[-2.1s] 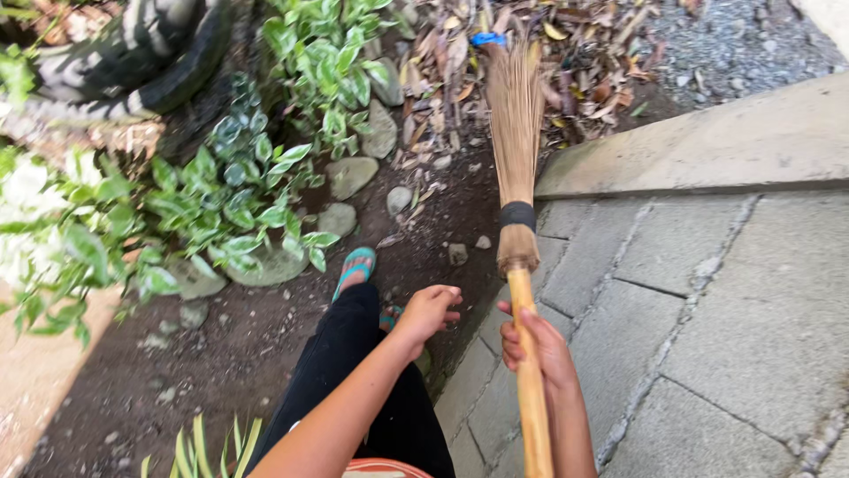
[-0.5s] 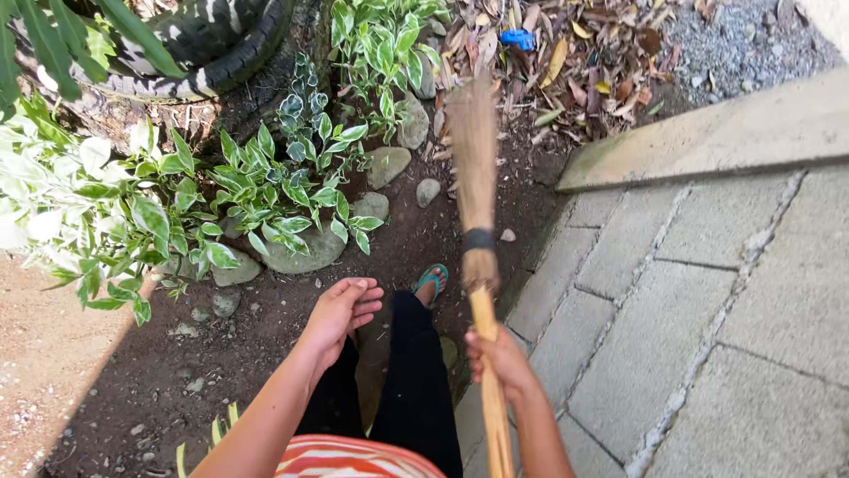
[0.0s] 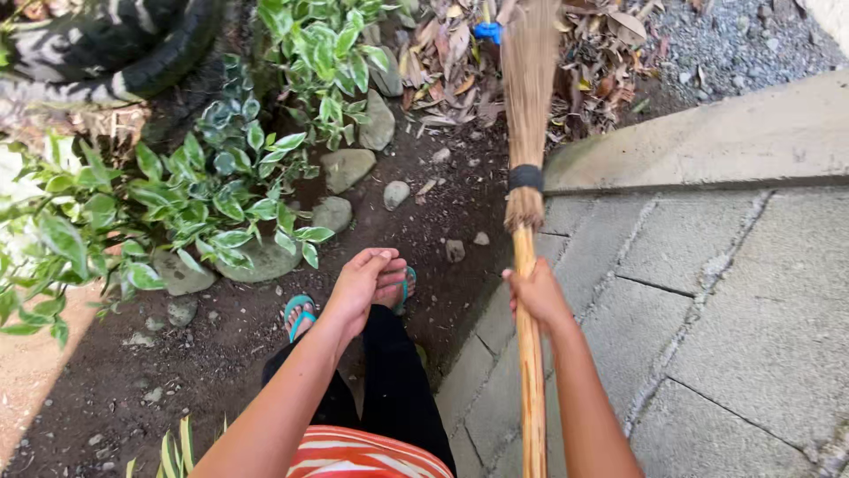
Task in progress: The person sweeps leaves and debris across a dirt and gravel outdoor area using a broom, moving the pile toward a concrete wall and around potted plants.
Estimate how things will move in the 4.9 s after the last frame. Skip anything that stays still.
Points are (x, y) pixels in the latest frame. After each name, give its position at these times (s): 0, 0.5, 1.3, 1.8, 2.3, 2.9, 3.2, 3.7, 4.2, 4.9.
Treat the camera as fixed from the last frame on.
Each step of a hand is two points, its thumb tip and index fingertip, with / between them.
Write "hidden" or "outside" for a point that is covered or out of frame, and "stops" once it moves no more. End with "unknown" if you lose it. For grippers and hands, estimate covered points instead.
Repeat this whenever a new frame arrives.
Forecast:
stick broom with wooden handle: (524, 247) (525, 288) (550, 196) (458, 156) (460, 140) (551, 55) (501, 80) outside (541, 84) (592, 22)
left hand: (386, 254)/(396, 255) (385, 267)/(396, 269) (438, 219)/(447, 224) (491, 154)/(481, 165) (497, 143)/(471, 133) (577, 61)/(553, 46) (526, 80)/(500, 78) outside (571, 88)/(537, 83) (612, 32)/(578, 29)
right hand: (505, 273)/(522, 274) (510, 308)/(520, 315) (536, 215)/(544, 220) (469, 189)/(462, 193) (477, 172)/(467, 172) (547, 88)/(534, 83) (505, 106)/(492, 112) outside (547, 94)/(534, 100) (596, 37)/(587, 37)

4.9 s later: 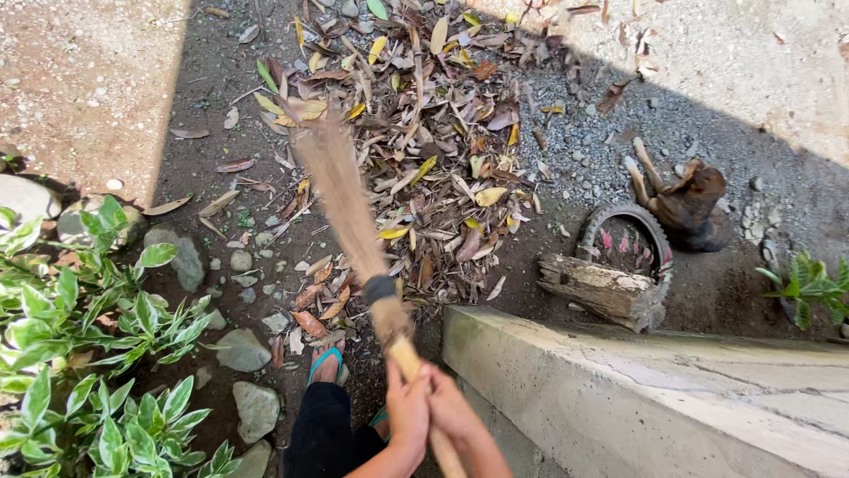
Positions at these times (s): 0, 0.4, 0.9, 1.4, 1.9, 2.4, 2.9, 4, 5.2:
stick broom with wooden handle: (403, 356) (418, 293) (332, 384) (449, 273) (268, 352) (315, 215) (403, 152) (456, 70) (124, 167)
left hand: (424, 373)/(395, 353) (432, 307)/(427, 293) (354, 386)/(332, 376) (409, 297)/(428, 298) (290, 353)/(296, 346) (203, 349)/(218, 336) (216, 283)/(233, 272) (235, 265)/(251, 258) (127, 207)/(141, 214)
right hand: (410, 389)/(404, 374) (428, 309)/(425, 290) (342, 407)/(334, 380) (445, 312)/(431, 311) (307, 411)/(304, 376) (354, 278)/(355, 282) (417, 197)/(430, 200) (468, 117)/(463, 126) (167, 218)/(183, 216)

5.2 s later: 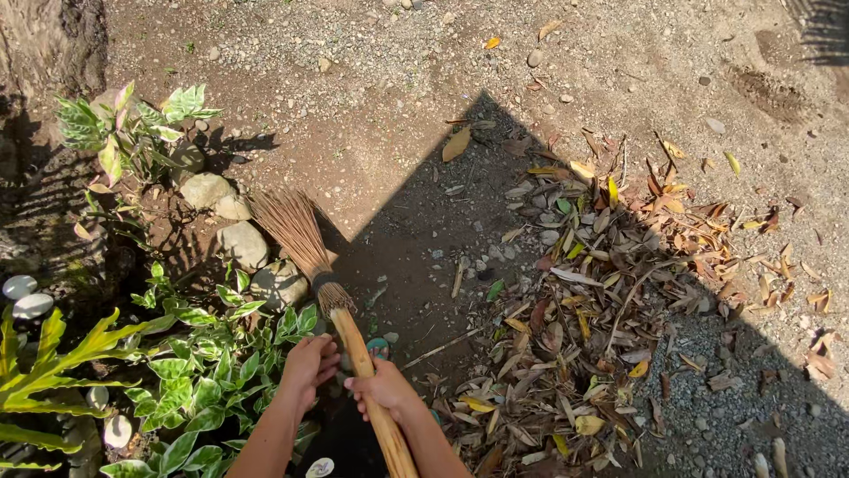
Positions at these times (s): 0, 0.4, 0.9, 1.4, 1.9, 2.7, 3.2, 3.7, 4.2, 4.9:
stick broom with wooden handle: (345, 323) (566, 284) (430, 281) (633, 174) (481, 241) (561, 190) (503, 166) (621, 133) (521, 84) (749, 19)
left hand: (325, 338)/(328, 342) (324, 313)/(332, 314) (361, 299)/(364, 303) (423, 285)/(427, 289) (399, 299)/(403, 299) (460, 276)/(455, 272) (491, 199)/(473, 199) (477, 159)/(470, 163) (515, 141)/(513, 147) (547, 146)/(544, 156)
right hand: (351, 381)/(359, 376) (561, 327)/(557, 329) (450, 328)/(451, 328) (632, 236)/(639, 233) (513, 284)/(513, 281) (590, 239)/(585, 237) (539, 230)/(525, 194) (637, 181)/(637, 162) (556, 134)/(545, 107) (732, 73)/(749, 46)

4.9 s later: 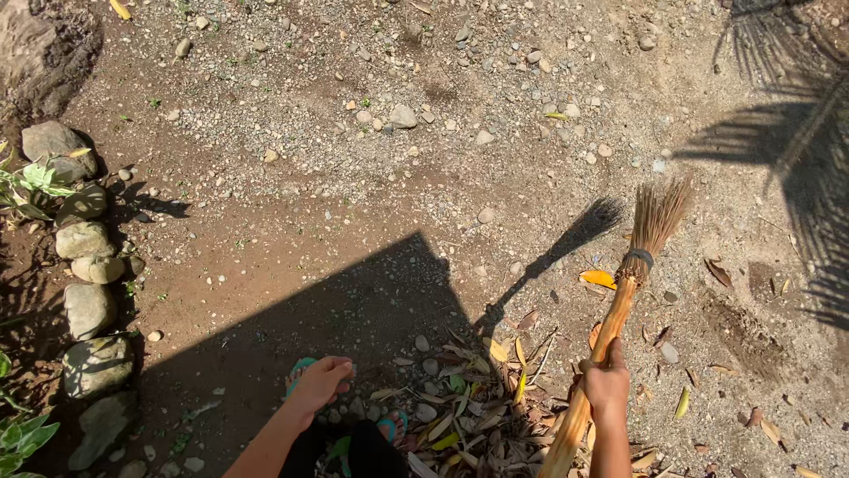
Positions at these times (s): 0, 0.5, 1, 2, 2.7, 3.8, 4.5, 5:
stick broom with wooden handle: (618, 309) (319, 232) (223, 188) (108, 59) (126, 16) outside outside outside
left hand: (345, 361)/(350, 366) (368, 274)/(351, 253) (285, 219)/(298, 221) (47, 134)/(79, 149) (70, 132)/(97, 136) (205, 29)/(211, 42) outside outside
right hand: (582, 362)/(616, 337) (370, 364)/(377, 343) (284, 246)/(287, 252) (164, 126)/(162, 136) (157, 80)/(163, 86) (223, 101)/(233, 119) outside outside

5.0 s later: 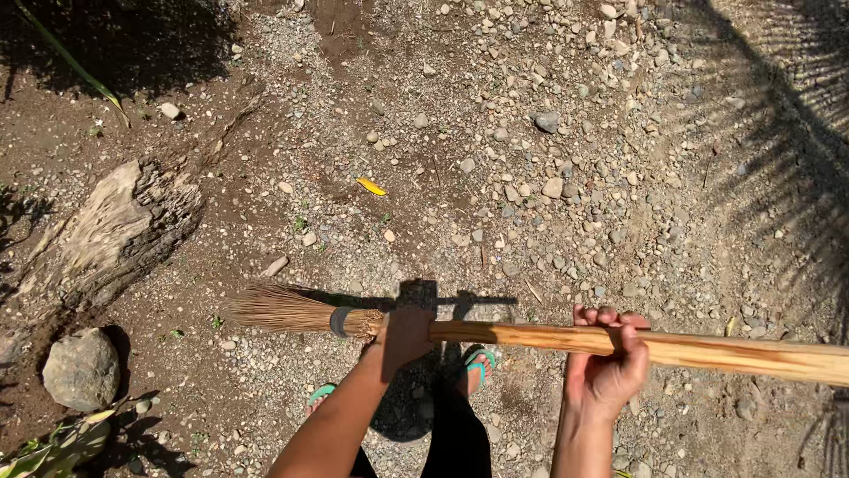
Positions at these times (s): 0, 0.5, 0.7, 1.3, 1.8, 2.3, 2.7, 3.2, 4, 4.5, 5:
stick broom with wooden handle: (511, 335) (623, 192) (640, 156) (606, 76) (625, 142) (714, 248) (841, 368) (826, 418) outside outside outside
left hand: (435, 344)/(429, 329) (572, 219)/(570, 207) (607, 166)/(605, 157) (586, 98)/(586, 83) (602, 155)/(596, 140) (685, 255)/(683, 244) (805, 356)/(822, 343) (802, 412)/(815, 413) outside outside outside
right hand: (630, 325)/(625, 320) (826, 124)/(776, 137) (838, 82)/(797, 96) (740, 1)/(729, 18) (722, 115)/(719, 129) outside/(843, 256) outside outside outside outside outside

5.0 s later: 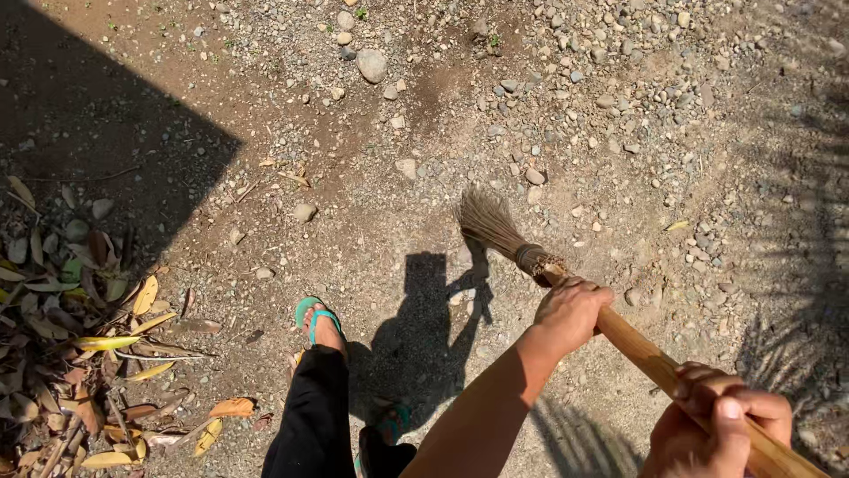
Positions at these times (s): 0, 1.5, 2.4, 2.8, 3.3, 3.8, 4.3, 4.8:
stick broom with wooden handle: (614, 327) (133, 168) outside outside outside outside outside outside
left hand: (587, 311)/(615, 304) (160, 177)/(145, 152) outside outside outside outside outside outside
right hand: (841, 448)/(802, 453) (135, 118)/(154, 143) outside outside unknown

